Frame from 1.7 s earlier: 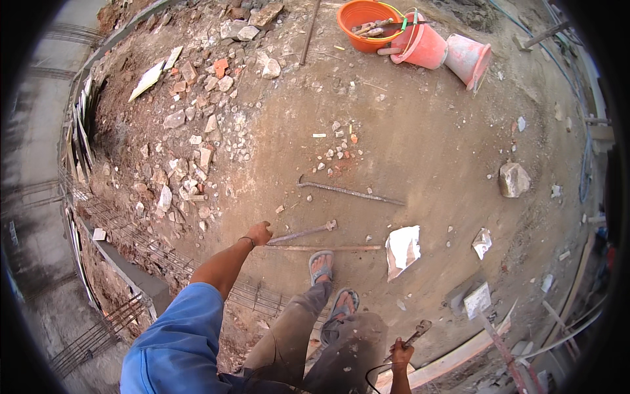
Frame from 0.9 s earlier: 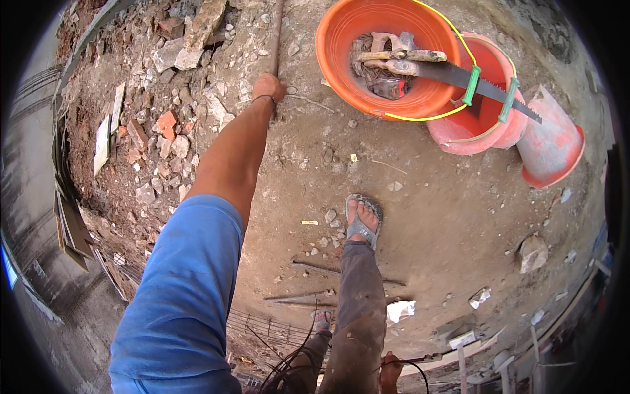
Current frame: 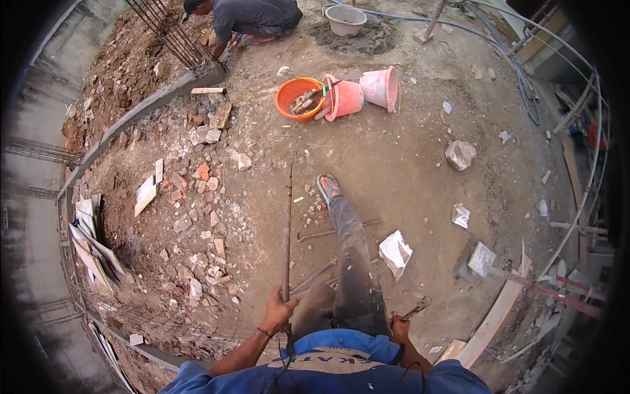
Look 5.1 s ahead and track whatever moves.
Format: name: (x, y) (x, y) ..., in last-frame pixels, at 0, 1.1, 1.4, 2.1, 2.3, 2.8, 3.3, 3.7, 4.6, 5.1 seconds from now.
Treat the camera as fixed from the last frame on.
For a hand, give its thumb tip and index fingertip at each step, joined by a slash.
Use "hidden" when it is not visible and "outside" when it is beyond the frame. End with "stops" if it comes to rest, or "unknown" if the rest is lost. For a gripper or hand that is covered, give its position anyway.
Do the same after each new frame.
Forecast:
rusty metal pipe: (286, 241) (411, 382) (416, 366) (417, 348) (418, 346) (416, 343) (414, 342) stops
steel rebar bending key: (406, 317) outside outside (452, 365) (454, 342) (437, 325) (438, 319) (433, 319) (430, 316) (429, 315)
left hand: (299, 298)/(291, 293) (372, 377)/(368, 378) (381, 362)/(378, 366) (388, 359)/(383, 363) (394, 363)/(389, 367) (401, 362)/(398, 366) (401, 362)/(397, 367) (399, 357)/(396, 363) stops
right hand: (395, 313)/(391, 321) (399, 393)/outside (410, 390)/outside (460, 357)/(452, 363) (470, 333)/(464, 339) (458, 317)/(455, 320) (455, 311)/(451, 313) (453, 311)/(449, 313) (451, 306)/(448, 309) (448, 305)/(446, 309)

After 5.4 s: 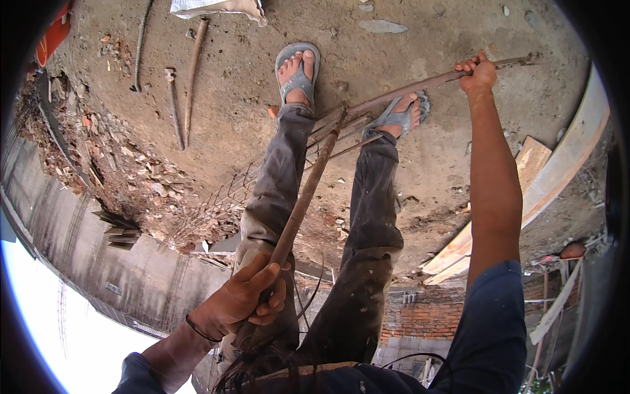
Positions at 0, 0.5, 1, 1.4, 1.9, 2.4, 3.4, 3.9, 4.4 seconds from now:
rusty metal pipe: (300, 207) (302, 209) (306, 210) (311, 209) (369, 227) (390, 219) (409, 216) (401, 202) (410, 201)
steel rebar bending key: (443, 78) (443, 81) (448, 86) (442, 82) (451, 85) (453, 77) (450, 82) (452, 84) (465, 92)
left hand: (274, 261)/(289, 267) (276, 266)/(290, 268) (278, 273)/(288, 277) (286, 271)/(300, 277) (375, 261)/(383, 266) (379, 223)/(356, 198) (477, 299)/(456, 294) (483, 296)/(467, 288) (468, 300)/(478, 289)
right hand: (482, 52)/(477, 59) (486, 55)/(480, 63) (490, 60)/(484, 68) (487, 53)/(480, 61) (483, 56)/(476, 65) (496, 67)/(481, 58) (554, 82)/(522, 58) (555, 87)/(531, 74) (577, 113)/(548, 94)

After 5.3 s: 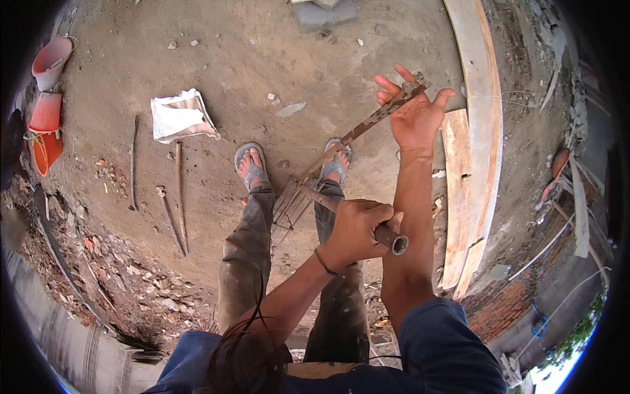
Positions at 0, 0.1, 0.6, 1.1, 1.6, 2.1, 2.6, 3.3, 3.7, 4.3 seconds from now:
rusty metal pipe: (342, 210) (342, 213) (358, 194) (305, 180) (308, 187) (302, 195) (254, 195) (303, 232) (283, 237) (284, 231)
steel rebar bending key: (362, 128) (363, 132) (362, 104) (348, 167) (339, 244) (345, 259) (300, 284) (344, 258) (331, 251) (338, 250)
long rebar cage: (281, 221) (281, 221) (281, 221) (281, 221) (281, 221) (281, 221) (281, 221) (208, 282) stops
left hand: (400, 223)/(383, 229) (398, 219)/(381, 226) (390, 172)/(371, 183) (334, 121)/(324, 139) (340, 136)/(324, 152) (330, 144)/(316, 161) (247, 143)/(248, 167) (362, 269)/(352, 261) (337, 263)/(320, 266) (339, 257)/(325, 253)
right hand: (456, 95)/(395, 86) (451, 85)/(395, 82) (417, 46)/(385, 55) (416, 99)/(378, 110) (398, 240)/(357, 230) (402, 273)/(352, 252) (333, 349)/(290, 322) (350, 277)/(352, 280) (345, 272)/(350, 279) (346, 274)/(356, 280)

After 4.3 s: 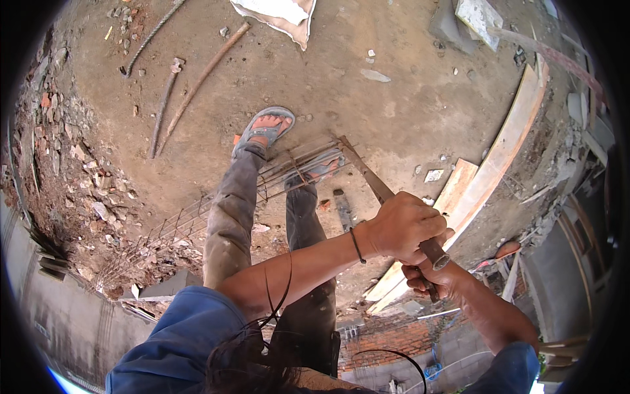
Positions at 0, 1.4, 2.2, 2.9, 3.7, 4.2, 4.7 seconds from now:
rusty metal pipe: (383, 192) (417, 165) (385, 179) (324, 183) (327, 227) (336, 217) (327, 208)
steel rebar bending key: (401, 231) (376, 215) (348, 221) (383, 209) (370, 195) (373, 180) (373, 180)
long rebar cage: (207, 209) (219, 198) (210, 208) (263, 198) stops
left hand: (442, 239)/(435, 231) (480, 200)/(483, 191) (437, 225)/(430, 220) (316, 212)/(313, 192) (312, 293)/(299, 269) (328, 248)/(319, 229) (322, 241)/(310, 221)
right hand: (399, 257)/(410, 266) (380, 263)/(383, 268) (338, 283)/(340, 282) (375, 252)/(376, 252) (363, 248)/(364, 255) (370, 218)/(377, 216) (290, 159)/(291, 161)

